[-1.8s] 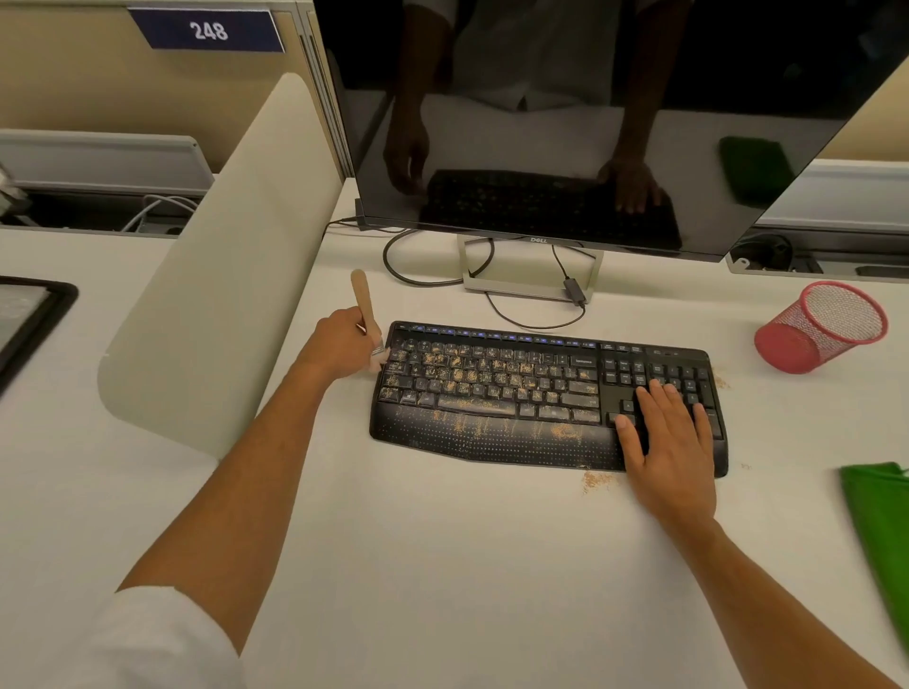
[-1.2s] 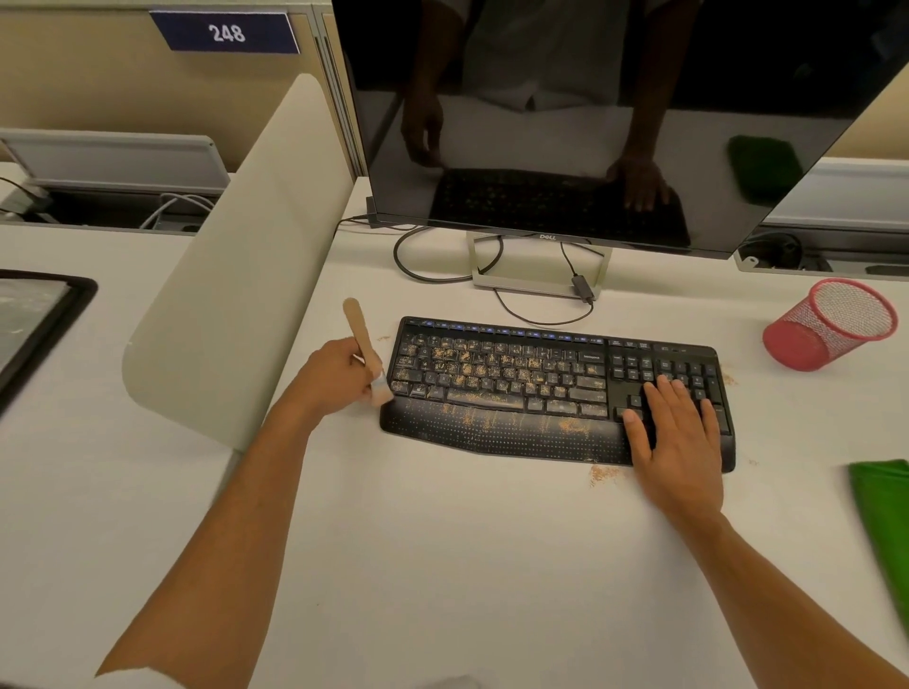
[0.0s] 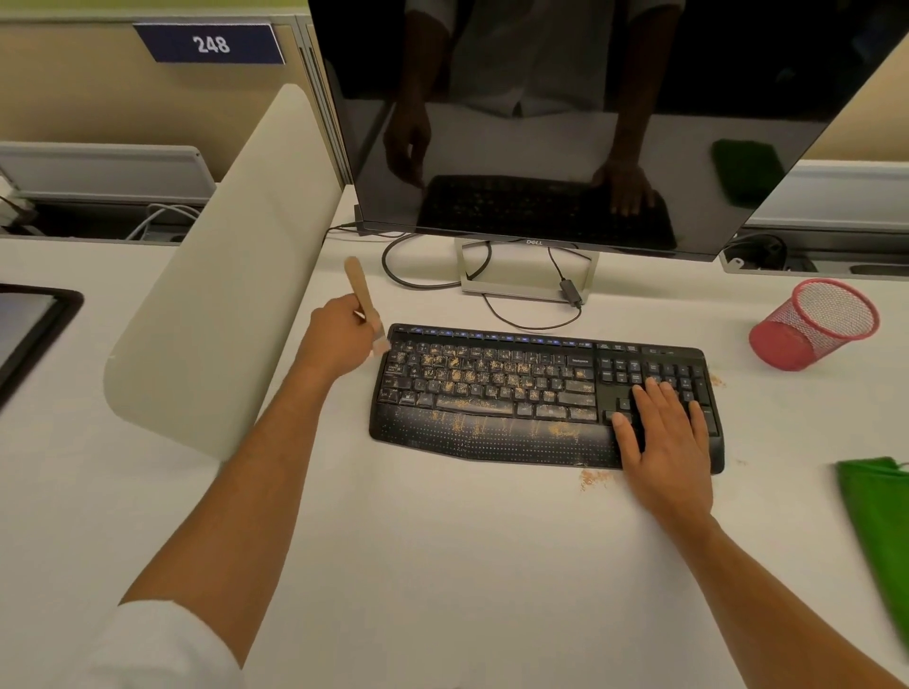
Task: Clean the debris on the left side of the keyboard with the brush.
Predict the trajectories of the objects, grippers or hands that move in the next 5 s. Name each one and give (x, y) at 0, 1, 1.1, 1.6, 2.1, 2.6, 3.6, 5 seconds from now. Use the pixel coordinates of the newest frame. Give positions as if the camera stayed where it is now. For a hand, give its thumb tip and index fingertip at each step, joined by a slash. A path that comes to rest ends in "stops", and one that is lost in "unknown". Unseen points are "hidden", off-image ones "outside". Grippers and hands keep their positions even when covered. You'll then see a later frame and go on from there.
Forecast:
small wooden-handled brush: (368, 305) (415, 305) (392, 299) (432, 300) (394, 292) (445, 281) (388, 293) (400, 316)
left hand: (370, 321)/(376, 320) (413, 331)/(408, 326) (385, 319)/(383, 318) (432, 314)/(437, 310) (390, 301)/(391, 298) (453, 298)/(454, 288) (392, 305)/(391, 303) (393, 336)/(392, 335)

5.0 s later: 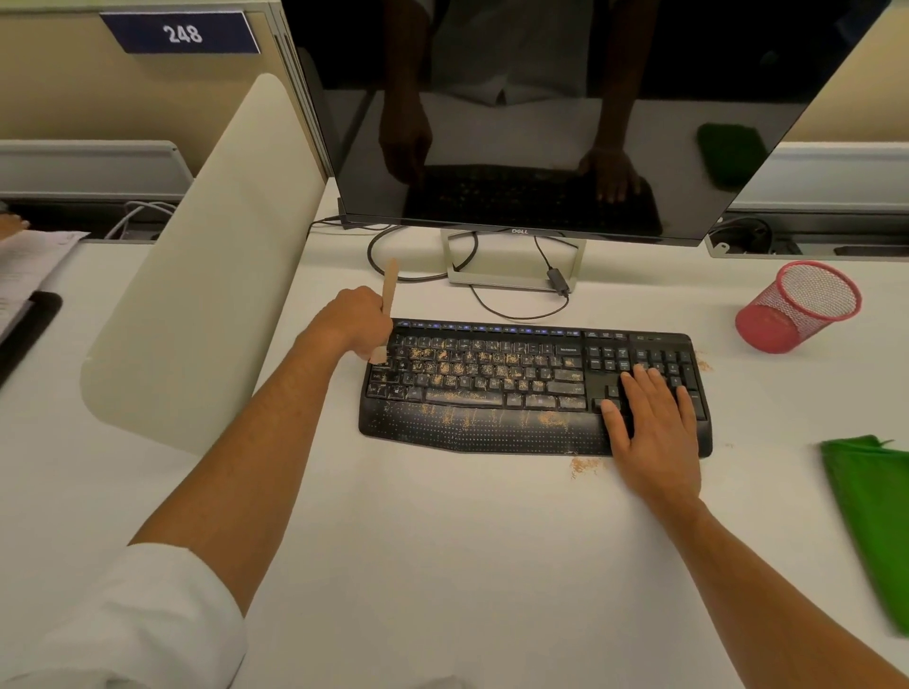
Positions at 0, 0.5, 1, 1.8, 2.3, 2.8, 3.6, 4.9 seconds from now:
small wooden-handled brush: (386, 310) (410, 301) (390, 292) (382, 312) (365, 310) (381, 304) (372, 317) (354, 299)
left hand: (380, 329)/(379, 329) (400, 313)/(401, 320) (394, 306)/(390, 306) (385, 334)/(378, 336) (365, 331)/(363, 333) (382, 316)/(388, 317) (361, 329)/(367, 334) (356, 315)/(358, 321)

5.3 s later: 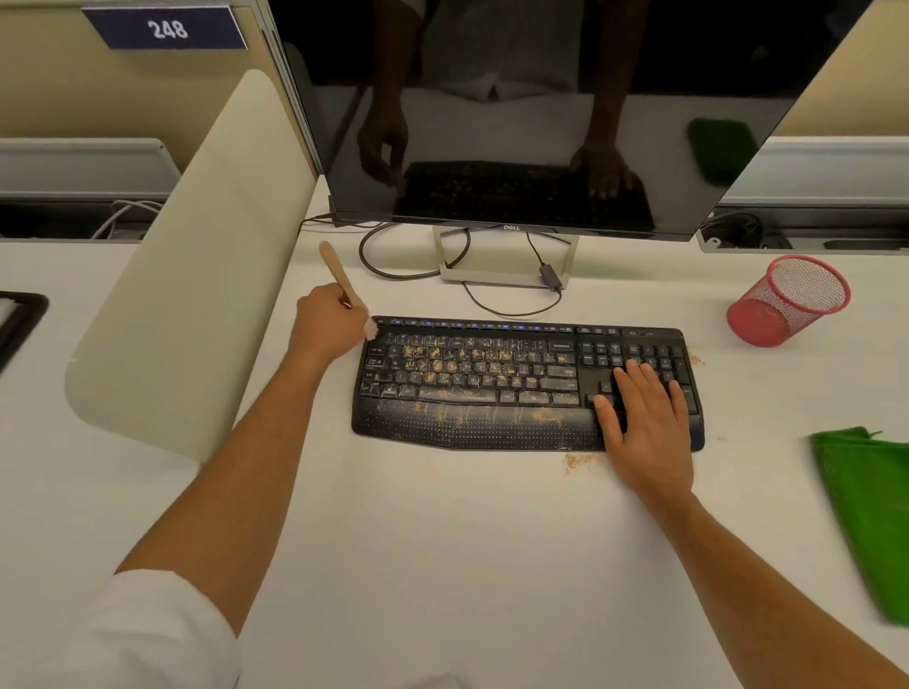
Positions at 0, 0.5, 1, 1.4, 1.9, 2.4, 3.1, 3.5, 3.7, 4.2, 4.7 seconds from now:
small wooden-handled brush: (349, 291) (378, 286) (384, 291) (388, 292) (397, 296) (409, 308) (400, 285) (397, 297) (401, 292) (408, 289) (413, 292)
left hand: (361, 308)/(362, 307) (380, 297)/(381, 304) (387, 306)/(388, 311) (390, 307)/(388, 314) (398, 314)/(393, 321) (405, 330)/(402, 333) (403, 298)/(403, 305) (400, 320)/(394, 326) (406, 301)/(403, 309) (414, 304)/(412, 314) (417, 306)/(415, 310)

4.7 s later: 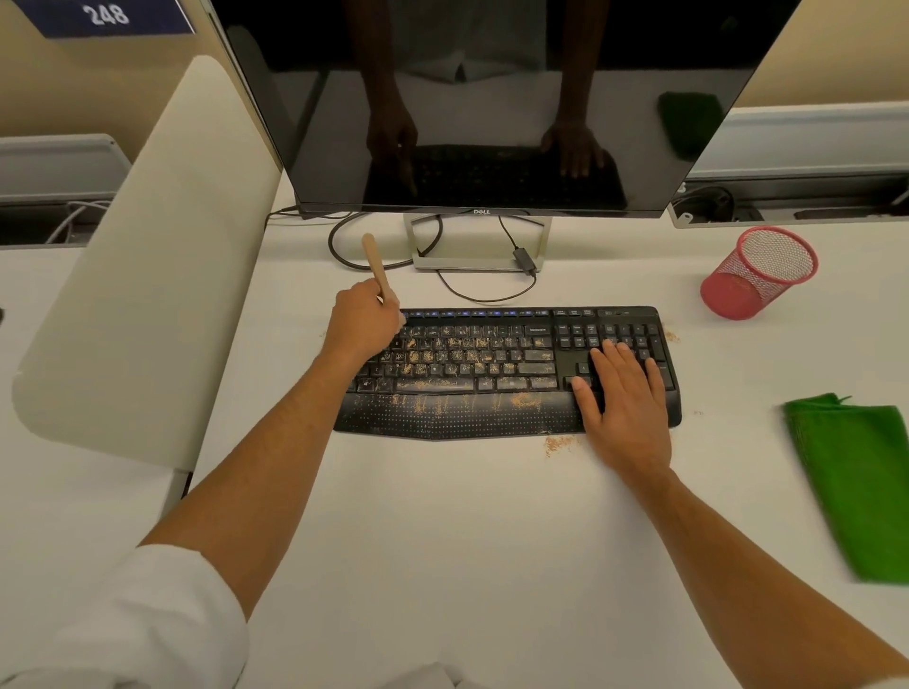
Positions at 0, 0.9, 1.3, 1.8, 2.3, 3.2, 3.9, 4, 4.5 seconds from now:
small wooden-handled brush: (384, 283) (371, 283) (408, 292) (406, 288) (407, 284) (415, 269) (422, 285) (425, 296) (437, 297)
left hand: (389, 297)/(387, 301) (379, 297)/(380, 306) (410, 309)/(405, 319) (408, 303)/(402, 314) (407, 302)/(404, 313) (418, 283)/(413, 293) (424, 308)/(417, 314) (420, 319)/(414, 325) (437, 315)/(431, 324)

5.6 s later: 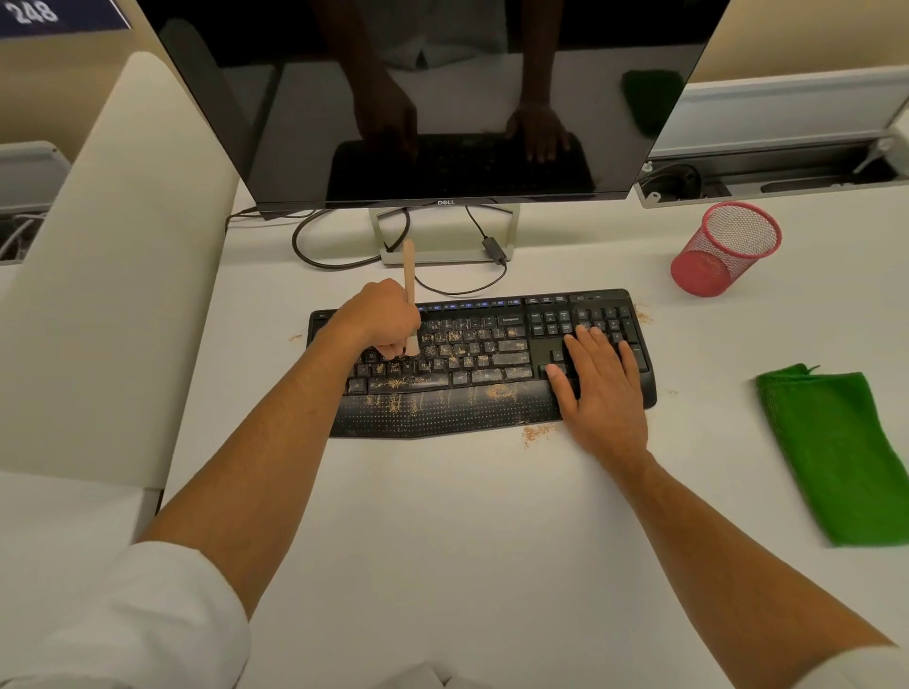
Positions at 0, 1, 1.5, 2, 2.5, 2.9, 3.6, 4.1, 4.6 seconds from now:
small wooden-handled brush: (411, 296) (427, 296) (423, 295) (435, 291) (438, 292) (430, 275) (416, 290) (411, 280) (417, 290)
left hand: (406, 317)/(404, 325) (421, 318)/(419, 325) (421, 310)/(420, 318) (435, 313)/(432, 321) (433, 313)/(427, 320) (434, 296)/(429, 306) (421, 312)/(417, 321) stops

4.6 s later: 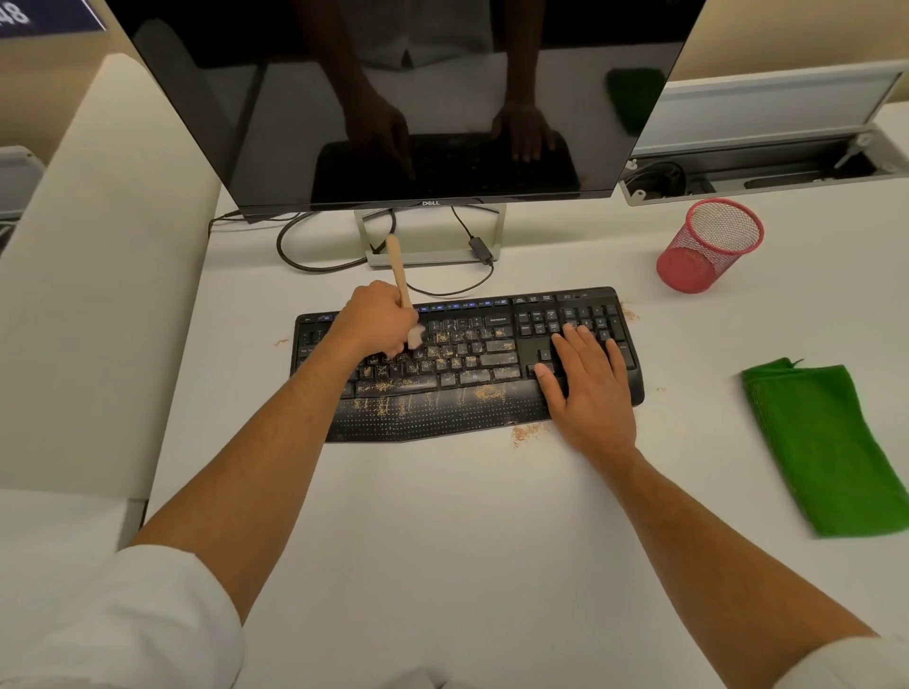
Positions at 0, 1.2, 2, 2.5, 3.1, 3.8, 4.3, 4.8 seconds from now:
small wooden-handled brush: (403, 291) (425, 279) (435, 293) (436, 278) (435, 268) (445, 295) (451, 293) (453, 297)
left hand: (407, 311)/(406, 321) (428, 291)/(422, 305) (437, 313)/(432, 324) (436, 295)/(431, 310) (437, 283)/(432, 302) (443, 315)/(437, 324) (450, 314)/(445, 323) (449, 321)/(444, 328)

